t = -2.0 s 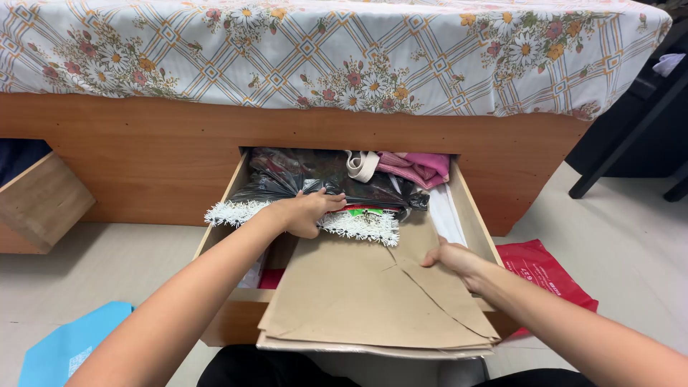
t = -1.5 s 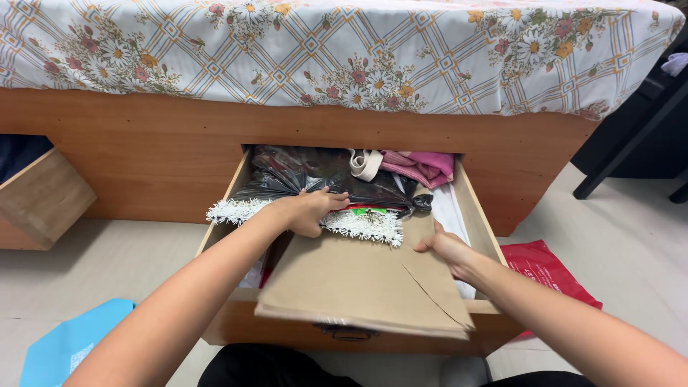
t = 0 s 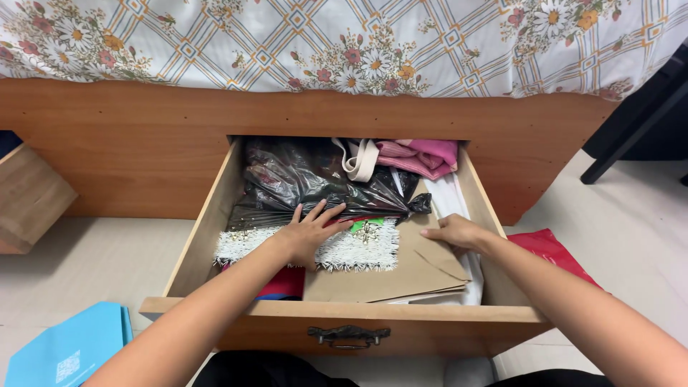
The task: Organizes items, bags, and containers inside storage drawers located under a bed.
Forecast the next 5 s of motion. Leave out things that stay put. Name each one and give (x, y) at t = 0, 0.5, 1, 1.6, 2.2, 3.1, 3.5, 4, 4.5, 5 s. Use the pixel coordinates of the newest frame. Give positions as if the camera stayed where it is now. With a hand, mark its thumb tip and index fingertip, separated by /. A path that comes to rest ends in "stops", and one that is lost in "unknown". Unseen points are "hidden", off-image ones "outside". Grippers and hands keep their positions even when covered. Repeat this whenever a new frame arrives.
black plastic bag with white fringed item: (317, 201) (271, 197) stops
red plastic bag: (550, 258) (550, 258) (550, 258) (519, 294) (617, 266) (355, 177) (379, 245) (389, 253) (388, 252) (382, 225)
left hand: (308, 275)/(352, 222) (348, 258)/(355, 207) (520, 228)/(518, 214) (534, 275)/(534, 260) (569, 242)/(591, 183) (258, 135)/(247, 119) (341, 242)/(319, 162) (334, 305)/(338, 219) (310, 311)/(327, 219) (219, 278)/(212, 201)
right hand: (421, 232)/(432, 243) (419, 224)/(436, 241) (556, 222)/(548, 221) (564, 311)/(558, 311) (638, 251)/(620, 234) (451, 138)/(450, 121) (420, 206)/(445, 143) (442, 320)/(412, 233) (417, 276)/(403, 224) (248, 238)/(249, 216)

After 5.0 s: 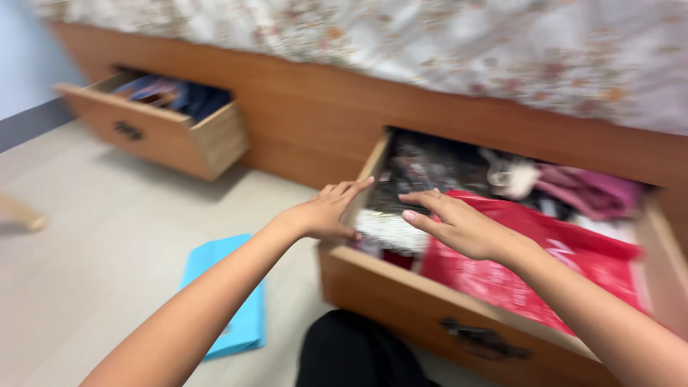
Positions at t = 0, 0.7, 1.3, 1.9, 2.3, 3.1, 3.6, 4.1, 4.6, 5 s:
light blue bag: (228, 296) (214, 290) (195, 245) (318, 135) (546, 206) (501, 272) (520, 265) (486, 251) (472, 260) (487, 260)
left hand: (358, 244)/(370, 176) (199, 276)/(190, 278) (180, 268)/(174, 255) (323, 180)/(252, 141) (416, 157)/(397, 155) (422, 233)/(396, 200) (429, 222)/(411, 213) (405, 214)/(401, 183) (405, 285)/(431, 215) (420, 279)/(442, 215)
right hand: (409, 217)/(403, 199) (223, 240)/(245, 241) (233, 244)/(249, 245) (371, 152)/(379, 138) (621, 223)/(614, 201) (540, 309)/(590, 286) (589, 262)/(635, 241) (516, 336)/(516, 262) (485, 323)/(492, 246) (510, 310)/(505, 256)

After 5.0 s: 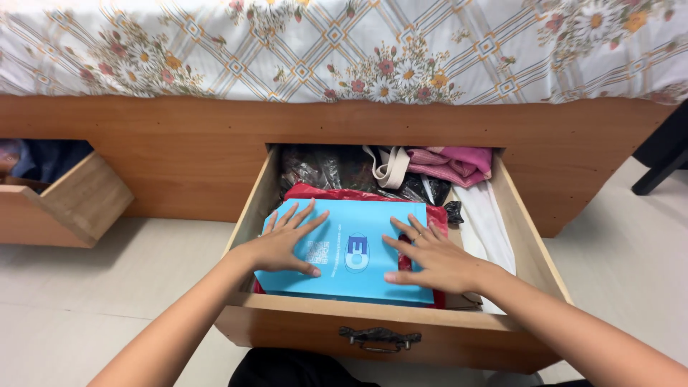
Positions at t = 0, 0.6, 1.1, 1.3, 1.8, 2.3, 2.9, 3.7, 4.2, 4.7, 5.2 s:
wooden drawer with metal handle: (378, 335) (380, 332) (373, 305) (372, 267) (373, 183) (373, 168) (373, 164) (377, 153) stops
left hand: (318, 282)/(327, 214) (327, 329)/(331, 254) (324, 298)/(328, 215) (329, 263)/(321, 176) (340, 188)/(317, 112) (338, 148)/(337, 119) (334, 142)/(338, 121) (127, 213)/(132, 174) outside outside outside
right hand: (389, 285)/(386, 235) (406, 328)/(408, 233) (399, 301)/(400, 209) (394, 262)/(401, 173) (390, 181)/(406, 113) (391, 157)/(389, 123) (400, 145)/(390, 129) (264, 168)/(233, 149) (91, 222)/(72, 200) (122, 183)/(100, 161) (101, 197)/(90, 175)

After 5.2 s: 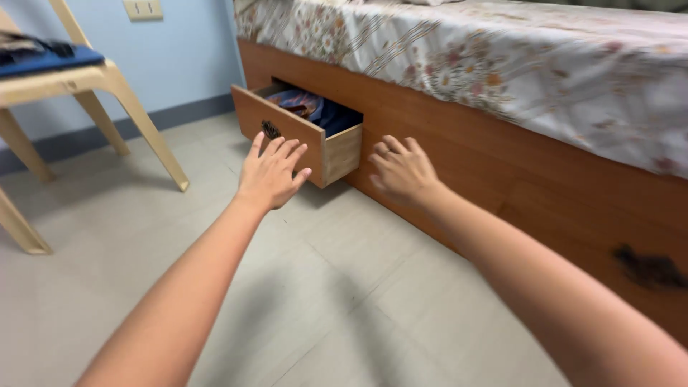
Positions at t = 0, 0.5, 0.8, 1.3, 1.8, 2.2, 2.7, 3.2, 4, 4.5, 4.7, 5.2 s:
wooden drawer with metal handle: (273, 132) (273, 132) (273, 119) (264, 116) (263, 119) (271, 125) (273, 127) (267, 128) (271, 137) (276, 142) (271, 131) (268, 128)
left hand: (308, 171)/(301, 144) (292, 155)/(290, 132) (293, 137)/(288, 118) (286, 121)/(284, 109) (286, 112)/(287, 120) (295, 116)/(301, 126) (297, 116)/(300, 125) (291, 113)/(298, 119) (266, 104)/(275, 117) (264, 96)/(275, 97) (264, 90)/(267, 98) (239, 88)/(251, 87)
right hand: (372, 175)/(372, 155) (314, 140)/(323, 117) (312, 148)/(322, 139) (302, 123)/(316, 133) (309, 124)/(318, 151) (322, 128)/(329, 157) (312, 125)/(330, 151) (311, 129)/(324, 144) (327, 146)/(339, 162) (320, 132)/(331, 151) (324, 126)/(335, 148) (328, 129)/(338, 149)

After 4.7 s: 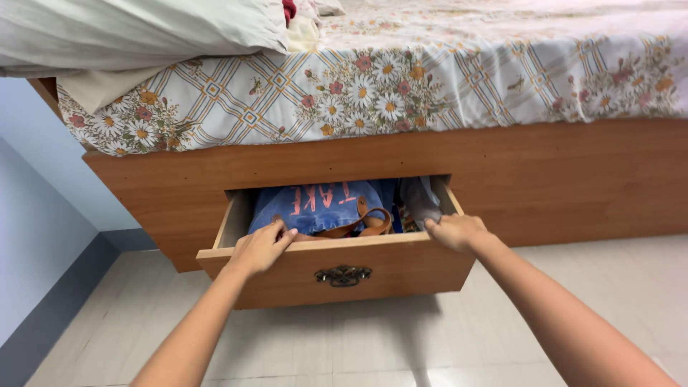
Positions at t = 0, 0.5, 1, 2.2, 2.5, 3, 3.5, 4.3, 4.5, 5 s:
wooden drawer with metal handle: (343, 275) (341, 276) (337, 281) (338, 357) (336, 358) (338, 342) stops
denim tote bag with leather straps: (320, 209) (320, 209) (320, 209) (320, 209) (320, 209) (320, 209) (312, 237) (316, 231) stops
left hand: (294, 230)/(282, 236) (274, 257)/(270, 239) (259, 269)/(247, 251) (227, 353)/(215, 327) (224, 357)/(224, 326) (316, 305)/(324, 260) (284, 231)/(286, 222) (281, 214)/(276, 210) (295, 217)/(296, 208) (342, 267)/(332, 246)
right hand: (428, 222)/(441, 238) (433, 223)/(444, 236) (415, 244)/(449, 247) (443, 341)/(476, 313) (440, 339)/(472, 313) (414, 275)/(437, 291) (370, 266)/(366, 256) (383, 243)/(384, 237) (411, 218)/(409, 221) (422, 197)/(428, 200)

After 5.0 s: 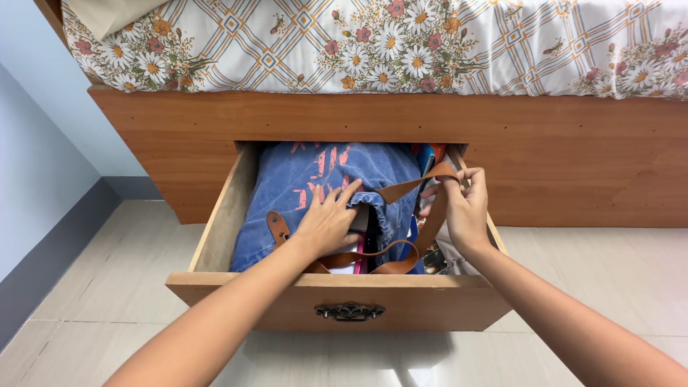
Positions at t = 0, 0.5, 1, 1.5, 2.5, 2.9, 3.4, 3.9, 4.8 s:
denim tote bag with leather straps: (331, 199) (335, 199) (323, 193) (334, 187) (284, 198) stops
black and white clutch: hidden hidden (357, 240) (333, 190) (351, 182) (376, 117) (391, 192) (368, 164) (347, 154)
left hand: (355, 239)/(347, 217) (332, 198)/(325, 190) (332, 247)/(339, 236) (310, 187)/(314, 175) (312, 79)/(305, 91) (272, 101)/(333, 137) (360, 195)/(361, 169) (341, 183)/(334, 159) (325, 171)/(326, 159)
right hand: (451, 173)/(456, 177) (450, 183)/(452, 175) (385, 237)/(387, 209) (370, 196)/(370, 164) (388, 201)/(380, 202) (426, 171)/(417, 153) (438, 173)/(450, 129) (396, 233)/(401, 186) (418, 223)/(411, 189)

